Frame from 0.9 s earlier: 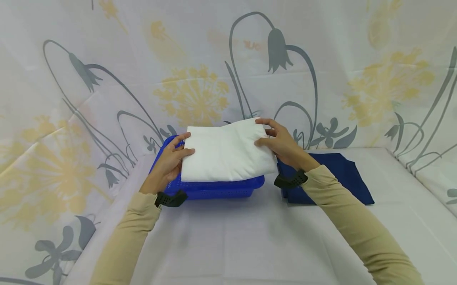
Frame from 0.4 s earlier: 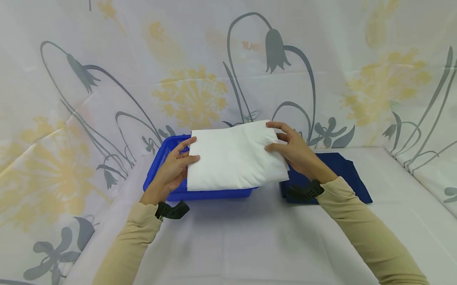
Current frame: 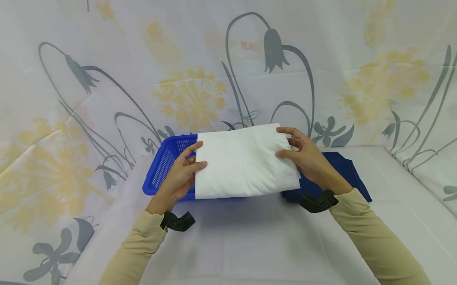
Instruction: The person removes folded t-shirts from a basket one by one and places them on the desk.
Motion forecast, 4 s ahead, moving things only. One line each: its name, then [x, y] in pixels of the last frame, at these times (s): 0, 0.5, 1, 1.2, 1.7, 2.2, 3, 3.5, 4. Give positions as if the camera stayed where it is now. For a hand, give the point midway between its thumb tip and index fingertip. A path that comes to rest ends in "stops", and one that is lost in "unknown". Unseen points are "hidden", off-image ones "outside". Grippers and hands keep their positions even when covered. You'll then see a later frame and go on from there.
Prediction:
folded white t-shirt: [246, 162] [260, 171] [277, 183] [285, 187] [303, 199] [321, 211] [343, 228] [344, 235] [340, 236]
left hand: [207, 152] [218, 160] [234, 168] [241, 171] [260, 183] [277, 192] [299, 212] [300, 220] [298, 224]
right hand: [277, 142] [292, 151] [309, 164] [316, 168] [336, 180] [356, 193] [373, 205] [370, 212] [369, 215]

